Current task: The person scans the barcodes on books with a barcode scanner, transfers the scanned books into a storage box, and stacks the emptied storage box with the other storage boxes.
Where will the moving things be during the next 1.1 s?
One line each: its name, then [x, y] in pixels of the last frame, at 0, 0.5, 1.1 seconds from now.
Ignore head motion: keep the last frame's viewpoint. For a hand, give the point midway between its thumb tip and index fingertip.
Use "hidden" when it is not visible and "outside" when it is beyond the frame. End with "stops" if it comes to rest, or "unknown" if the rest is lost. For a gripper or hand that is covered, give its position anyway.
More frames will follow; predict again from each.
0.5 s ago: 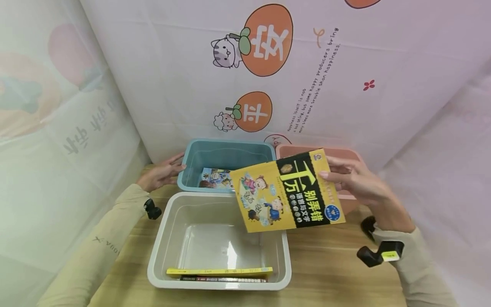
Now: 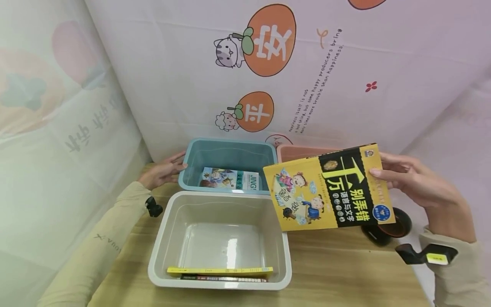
yellow and black cartoon book: [330, 189] [358, 209] [377, 231]
right hand: [372, 167] [389, 181] [394, 198]

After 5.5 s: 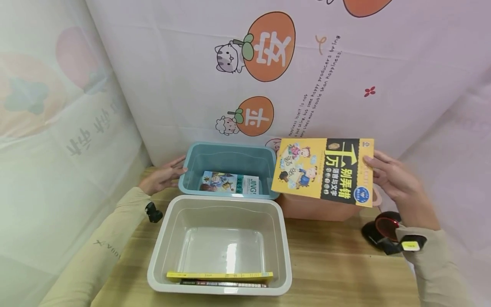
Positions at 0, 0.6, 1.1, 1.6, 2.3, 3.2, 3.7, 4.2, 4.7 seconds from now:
yellow and black cartoon book: [324, 171] [277, 162] [245, 168] [230, 173] [232, 182] stops
right hand: [368, 153] [313, 147] [277, 151] [257, 157] [249, 162] [245, 189] [246, 215] [254, 264] [262, 275]

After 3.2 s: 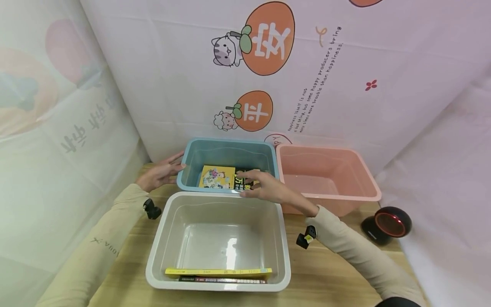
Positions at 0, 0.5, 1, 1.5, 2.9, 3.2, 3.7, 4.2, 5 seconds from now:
yellow book with blue title panel: [219, 271] [219, 271] [219, 271] [219, 271] [225, 244] [235, 237] [244, 215] [269, 195] [314, 187]
right hand: [244, 186] [245, 212] [252, 262] [261, 272] [250, 225] [255, 214] [270, 193] [297, 174] [349, 167]

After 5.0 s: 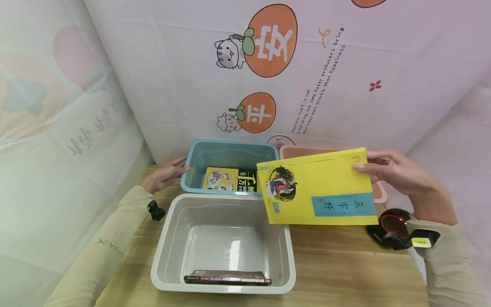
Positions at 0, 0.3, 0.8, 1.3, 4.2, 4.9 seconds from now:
yellow book with blue title panel: [318, 188] [334, 187] [359, 209] [373, 220] [407, 223] [368, 201]
right hand: [353, 168] [373, 165] [387, 182] [390, 192] [425, 192] [408, 176]

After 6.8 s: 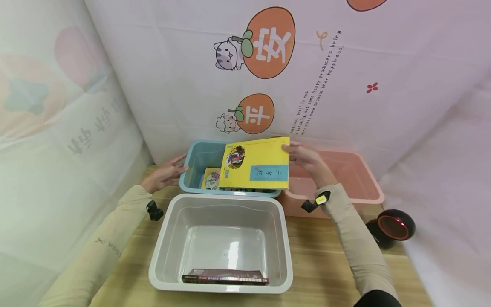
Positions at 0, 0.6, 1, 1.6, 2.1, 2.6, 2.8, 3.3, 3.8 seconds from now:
yellow book with blue title panel: [255, 165] [236, 172] [233, 180] stops
dark red-brown illustrated book: [225, 277] [225, 277] [225, 277] [225, 277] [225, 277] [225, 277] [225, 277] [225, 269] [218, 262]
right hand: [283, 146] [264, 153] [263, 154] [248, 177] [242, 200] [244, 245] [245, 264] [249, 267] [241, 250]

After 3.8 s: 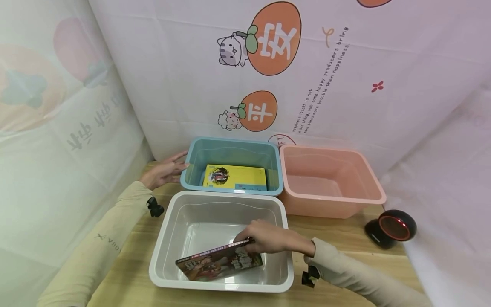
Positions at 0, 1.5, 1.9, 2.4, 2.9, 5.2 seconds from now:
dark red-brown illustrated book: [220, 261] [251, 218] [273, 206] [307, 196] [341, 197] [412, 228]
right hand: [243, 249] [269, 193] [292, 178] [334, 172] [368, 172] [427, 190]

